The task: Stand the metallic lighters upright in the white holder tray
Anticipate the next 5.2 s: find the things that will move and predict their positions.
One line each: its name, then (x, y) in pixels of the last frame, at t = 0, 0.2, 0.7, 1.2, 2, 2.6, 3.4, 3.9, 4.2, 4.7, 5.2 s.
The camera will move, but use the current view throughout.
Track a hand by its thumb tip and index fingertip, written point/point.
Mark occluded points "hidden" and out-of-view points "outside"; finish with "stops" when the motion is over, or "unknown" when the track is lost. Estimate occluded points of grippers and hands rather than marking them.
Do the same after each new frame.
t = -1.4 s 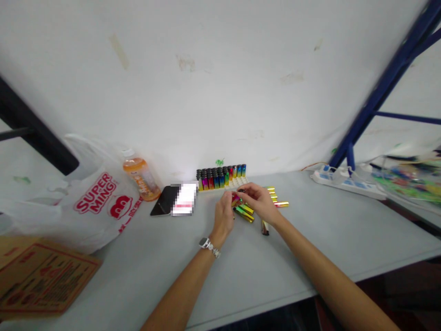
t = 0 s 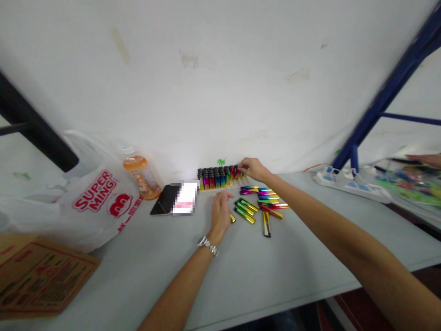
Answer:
pink-gold metallic lighter: (249, 192) (249, 192) (249, 192) (248, 191) (246, 188) (231, 198) (230, 202) (230, 203) (230, 202) (230, 201) (236, 209)
left hand: (224, 193)/(233, 199) (224, 193)/(234, 199) (225, 195)/(235, 200) (226, 194)/(235, 199) (226, 190)/(233, 194) (238, 193)/(240, 197) (236, 197)/(233, 207) stops
right hand: (241, 169)/(239, 170) (241, 169)/(238, 170) (243, 170)/(236, 170) (244, 179)/(237, 164) (243, 191)/(241, 190) (236, 203)/(234, 203) (241, 205)/(237, 206) (242, 205)/(239, 208) (242, 205)/(238, 207) (242, 205)/(237, 205) (236, 209)/(231, 203)

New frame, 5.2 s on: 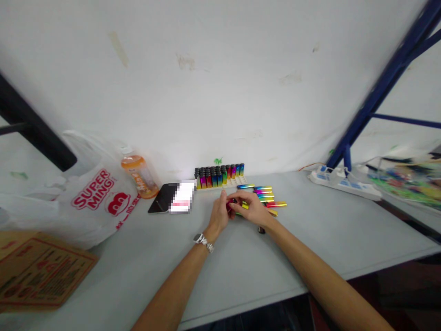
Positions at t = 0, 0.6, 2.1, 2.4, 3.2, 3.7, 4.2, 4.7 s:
pink-gold metallic lighter: (231, 206) (244, 181) (238, 171) stops
blue-gold metallic lighter: (246, 187) (246, 187) (246, 187) (246, 186) (229, 193) (226, 198) stops
right hand: (231, 206)/(226, 200) (241, 181)/(245, 182) (244, 180)/(240, 167) (249, 190)/(245, 185) (230, 199)/(227, 199) (238, 199)/(234, 190) (240, 204)/(232, 194) (239, 203)/(233, 199)

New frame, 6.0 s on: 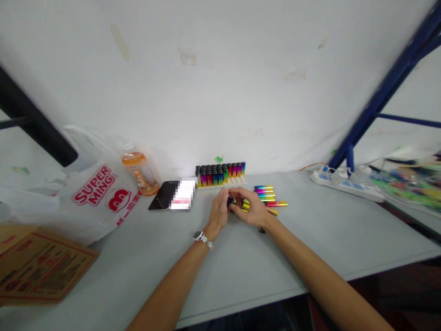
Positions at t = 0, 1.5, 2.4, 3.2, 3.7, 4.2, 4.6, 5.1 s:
blue-gold metallic lighter: (230, 202) (244, 168) stops
green-gold metallic lighter: (245, 201) (245, 201) (245, 201) (234, 191) (226, 197) stops
left hand: (226, 190)/(233, 202) (221, 189)/(229, 189) (222, 190)/(230, 191) (227, 188)/(227, 188) (218, 185)/(232, 188) (226, 186)/(234, 204) (225, 189)/(229, 206) (225, 188)/(228, 205)
right hand: (232, 207)/(226, 197) (245, 168)/(245, 165) (242, 188)/(243, 184) (232, 195)/(234, 193) (226, 198)/(228, 197) (236, 192)/(235, 195) (234, 194)/(235, 199) (234, 194)/(235, 200)

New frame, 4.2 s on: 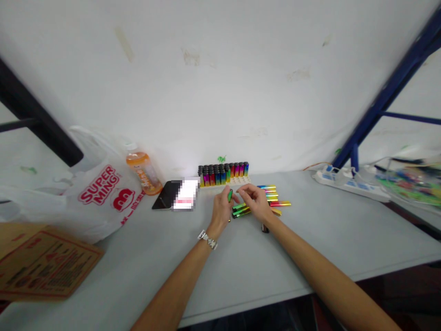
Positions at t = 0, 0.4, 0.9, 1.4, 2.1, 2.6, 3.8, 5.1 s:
green-gold metallic lighter: (230, 195) (231, 196) (232, 196) (229, 197) (232, 198) (236, 190) (232, 172) (232, 172)
green-gold metallic lighter: (239, 207) (239, 207) (239, 207) (239, 207) (239, 207) (239, 207) (239, 207) (239, 197)
right hand: (239, 191)/(238, 195) (238, 193)/(238, 199) (237, 194)/(238, 199) (238, 195)/(238, 201) (233, 200)/(231, 192) (239, 186)/(239, 180) (235, 176)/(231, 165) (247, 198)/(243, 197)

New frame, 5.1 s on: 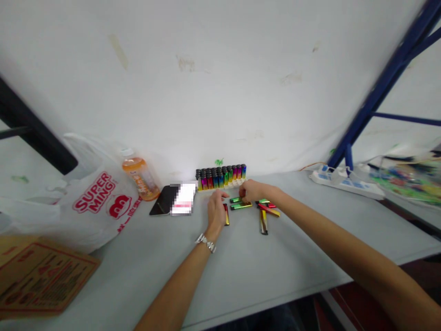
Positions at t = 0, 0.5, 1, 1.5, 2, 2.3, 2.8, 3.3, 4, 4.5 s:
green-gold metallic lighter: (238, 200) (234, 189) (233, 195) (230, 199) (232, 199) (231, 200) (230, 200) (232, 200) (231, 203) (234, 177)
left hand: (217, 190)/(228, 198) (219, 190)/(226, 190) (234, 192)/(235, 192) (226, 188)/(237, 204) (228, 191)/(235, 207) (229, 190)/(235, 206) (227, 189)/(235, 207) (228, 193)/(234, 207) (223, 192)/(235, 209) (214, 192)/(224, 196)
right hand: (246, 200)/(242, 200) (234, 197)/(237, 194) (233, 204)/(236, 201) (239, 200)/(240, 204) (241, 202)/(241, 207) (241, 203)/(241, 207) (241, 203)/(241, 208) (240, 204)/(240, 208) (235, 200)/(235, 197) (237, 174)/(237, 171)

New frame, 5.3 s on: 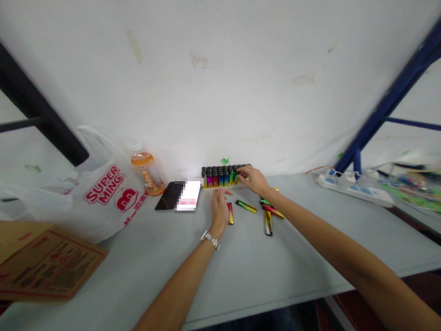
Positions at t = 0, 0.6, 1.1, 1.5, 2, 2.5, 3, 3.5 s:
green-gold metallic lighter: (246, 206) (246, 206) (243, 205) (240, 197) stops
left hand: (220, 190)/(231, 196) (220, 190)/(230, 195) (220, 191)/(230, 195) (222, 187)/(228, 191) (229, 186)/(238, 201) (232, 187)/(239, 206) stops
right hand: (239, 176)/(236, 171) (242, 185)/(238, 169) (244, 206)/(247, 203) (240, 201)/(243, 198) (233, 203)/(236, 201) (243, 197)/(245, 205) stops

